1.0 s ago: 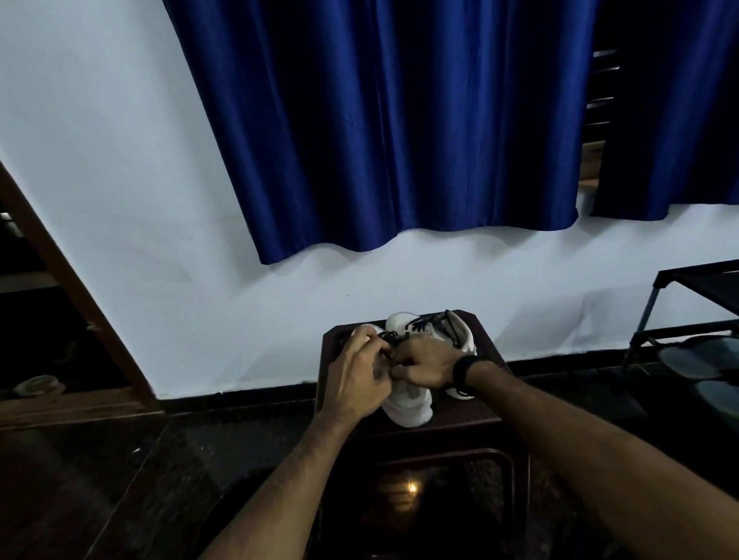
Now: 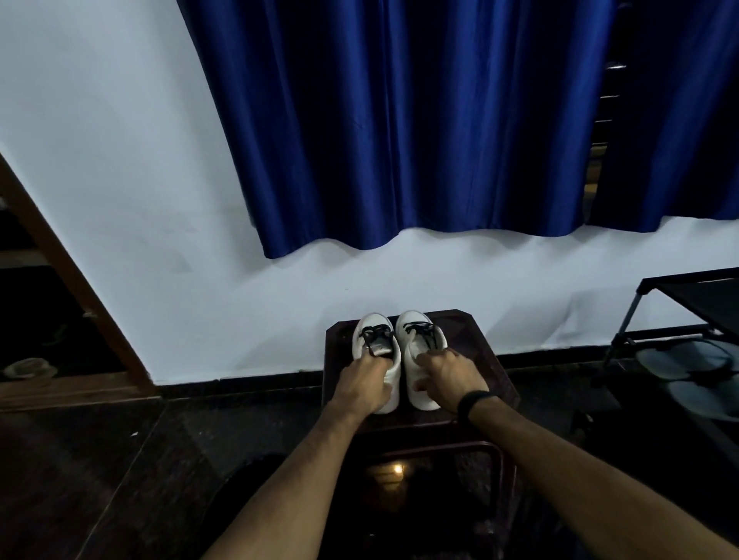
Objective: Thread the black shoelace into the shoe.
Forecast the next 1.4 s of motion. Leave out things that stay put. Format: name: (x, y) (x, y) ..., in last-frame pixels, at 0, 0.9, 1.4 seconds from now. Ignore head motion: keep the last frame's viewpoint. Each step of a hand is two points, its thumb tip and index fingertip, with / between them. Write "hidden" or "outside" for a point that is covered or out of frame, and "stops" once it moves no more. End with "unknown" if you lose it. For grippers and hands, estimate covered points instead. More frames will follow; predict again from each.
white sneaker with black laces: (376, 356) outside outside
white sneaker with black laces: (421, 353) outside outside
left hand: (386, 383)/(387, 371) (737, 350)/outside outside
right hand: (417, 381)/(418, 363) outside outside

